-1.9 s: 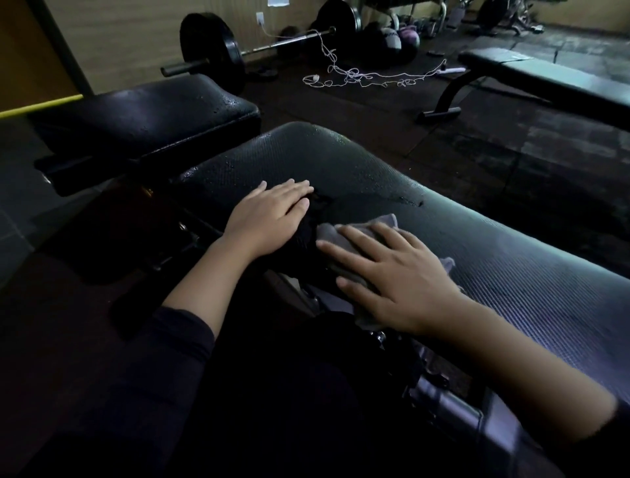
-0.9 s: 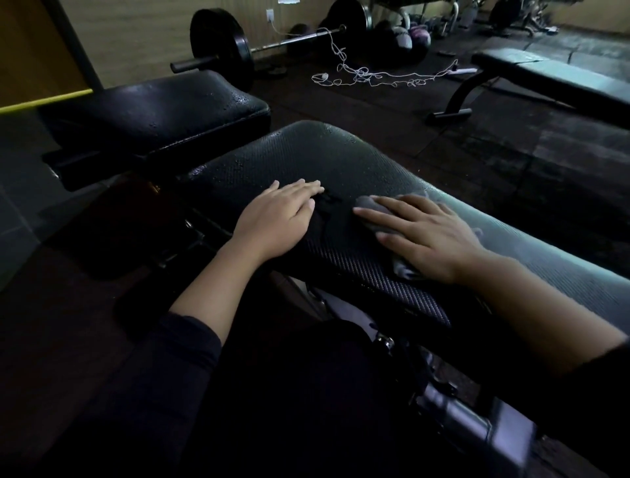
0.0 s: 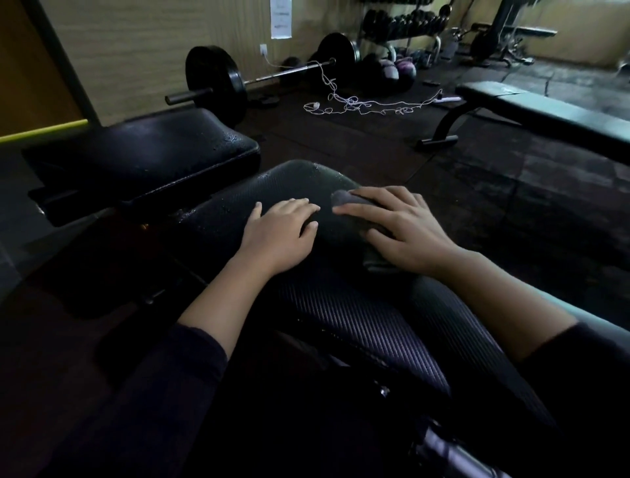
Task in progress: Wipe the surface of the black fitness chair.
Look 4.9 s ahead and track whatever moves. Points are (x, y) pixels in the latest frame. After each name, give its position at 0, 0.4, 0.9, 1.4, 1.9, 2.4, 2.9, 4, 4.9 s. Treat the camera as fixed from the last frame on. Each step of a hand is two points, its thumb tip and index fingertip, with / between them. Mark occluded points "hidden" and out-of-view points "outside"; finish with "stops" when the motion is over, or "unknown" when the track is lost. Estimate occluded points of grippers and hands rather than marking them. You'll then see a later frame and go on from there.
gray cleaning cloth: (379, 225) (364, 232) (375, 204) (371, 229) (414, 228) (372, 205) (394, 228) (288, 278) (297, 238)
left hand: (315, 220)/(317, 202) (311, 219)/(309, 197) (314, 221)/(309, 198) (307, 219)/(308, 195) (307, 220)/(307, 197) (308, 219)/(307, 197) (276, 212)/(277, 190) (225, 225)/(235, 204) (217, 216)/(235, 201)
right hand: (366, 228)/(334, 206) (341, 246)/(319, 222) (357, 205)/(343, 187) (343, 227)/(327, 206) (398, 223)/(388, 203) (349, 199)/(340, 182) (378, 214)/(368, 190) (289, 300)/(251, 280) (285, 244)/(261, 229)

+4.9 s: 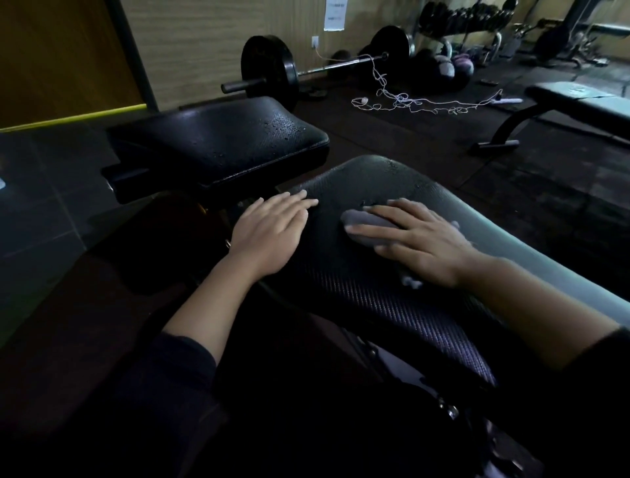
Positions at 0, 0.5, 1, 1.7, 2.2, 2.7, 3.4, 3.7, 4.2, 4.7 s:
gray cleaning cloth: (394, 239) (393, 253) (410, 267) (413, 199) (413, 171) (386, 182) (408, 191) (390, 167) (432, 192) (387, 187)
left hand: (302, 207)/(318, 193) (311, 217)/(318, 196) (311, 213)/(319, 195) (357, 190)/(349, 168) (353, 189)/(341, 167) (351, 189)/(341, 166) (353, 189)/(342, 166) (353, 188)/(342, 166) (352, 187)/(341, 166) (310, 204)/(295, 181)
right hand: (381, 244)/(352, 225) (389, 272)/(354, 256) (409, 287)/(369, 278) (382, 197)/(360, 181) (391, 162)/(386, 155) (363, 180)/(352, 164) (382, 188)/(366, 172) (367, 160)/(358, 147) (406, 182)/(393, 166) (351, 179)/(346, 160)

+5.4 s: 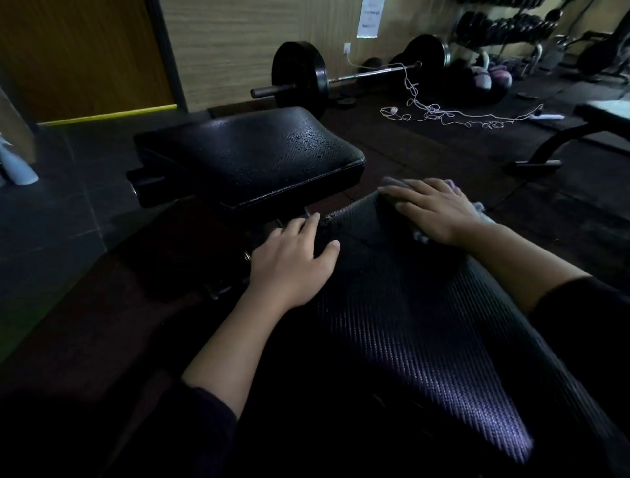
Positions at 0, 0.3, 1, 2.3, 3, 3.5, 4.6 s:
gray cleaning cloth: (428, 205) (378, 220) (396, 238) (393, 234) (328, 298) (307, 263) (397, 242)
left hand: (336, 236)/(316, 206) (330, 235)/(316, 205) (328, 234)/(312, 205) (248, 191)/(240, 169) (244, 188)/(238, 168) (248, 189)/(241, 169) (254, 191)/(240, 171)
right hand: (398, 201)/(380, 184) (341, 222)/(323, 205) (376, 247)/(342, 227) (351, 226)/(342, 195) (304, 341)/(275, 320) (259, 282)/(248, 270) (365, 241)/(341, 218)

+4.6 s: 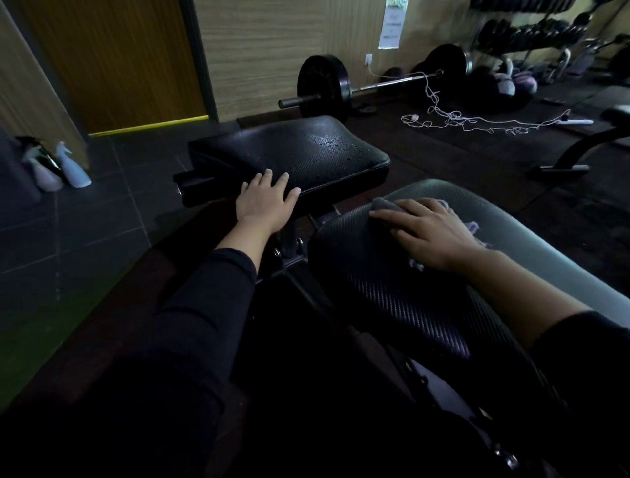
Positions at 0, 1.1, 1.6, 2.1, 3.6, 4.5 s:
gray cleaning cloth: (421, 229) (480, 256) (599, 176) hidden (271, 60) (299, 163)
left hand: (296, 187)/(283, 171) (443, 224)/(431, 201) (537, 143)/(484, 126) unknown
right hand: (393, 228)/(371, 210) (469, 243)/(468, 221) (595, 149)/(566, 125) unknown

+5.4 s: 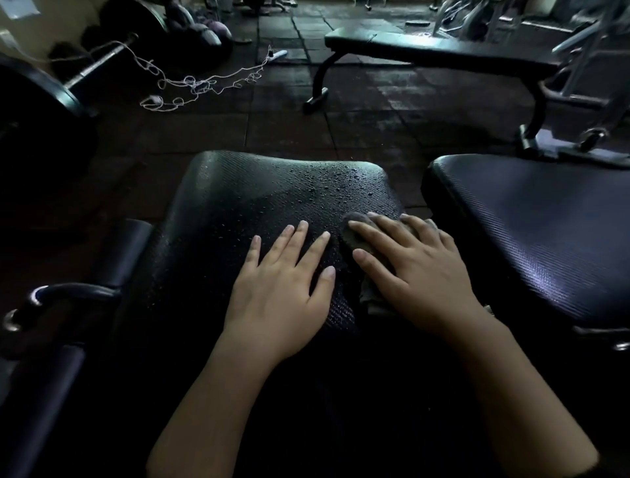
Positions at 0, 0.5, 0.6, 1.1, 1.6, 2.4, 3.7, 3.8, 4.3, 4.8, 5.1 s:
gray cleaning cloth: (386, 261) (406, 267) (389, 252) (399, 259) (414, 266) (373, 227) (338, 175) (347, 167) (359, 200) (367, 170) (367, 172)
left hand: (333, 265)/(327, 218) (325, 259)/(323, 217) (321, 258)/(316, 215) (312, 258)/(308, 216) (312, 264)/(308, 217) (333, 245)/(315, 193) (327, 244)/(308, 190) (328, 244)/(308, 190) (328, 244)/(307, 191) (327, 245)/(307, 192) (275, 218)/(270, 175)
right hand: (362, 255)/(348, 219) (391, 248)/(371, 225) (373, 237)/(351, 210) (377, 245)/(361, 212) (401, 250)/(378, 218) (346, 225)/(330, 189) (317, 174)/(304, 155) (325, 166)/(314, 150) (337, 202)/(323, 179) (350, 160)/(341, 152) (353, 164)/(340, 144)

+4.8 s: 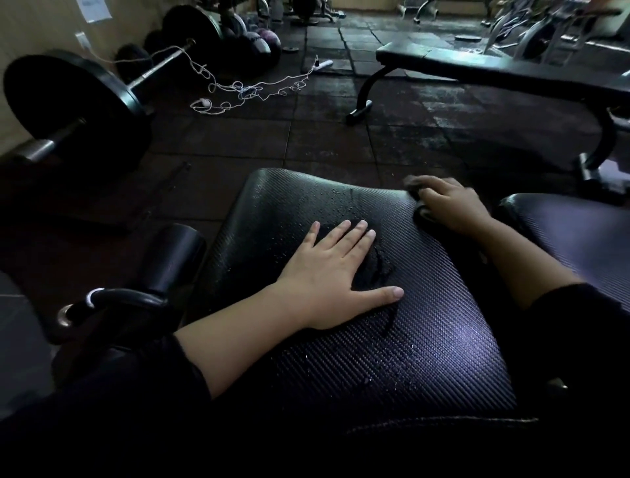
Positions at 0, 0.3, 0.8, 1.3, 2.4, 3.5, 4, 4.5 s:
gray cleaning cloth: (433, 203) (437, 208) (360, 197) (357, 206) (343, 206) (265, 180) (260, 203) (278, 202)
left hand: (397, 291)/(373, 225) (342, 254)/(336, 204) (295, 251)/(289, 209) (285, 245)/(265, 203) (292, 243)/(260, 200) (258, 269)/(223, 226) stops
right hand: (417, 191)/(405, 181) (423, 198)/(410, 175) (331, 188)/(326, 164) (335, 206)/(315, 185) (331, 209)/(305, 191) (231, 187)/(220, 188) (220, 212)/(202, 208) (250, 206)/(230, 193)

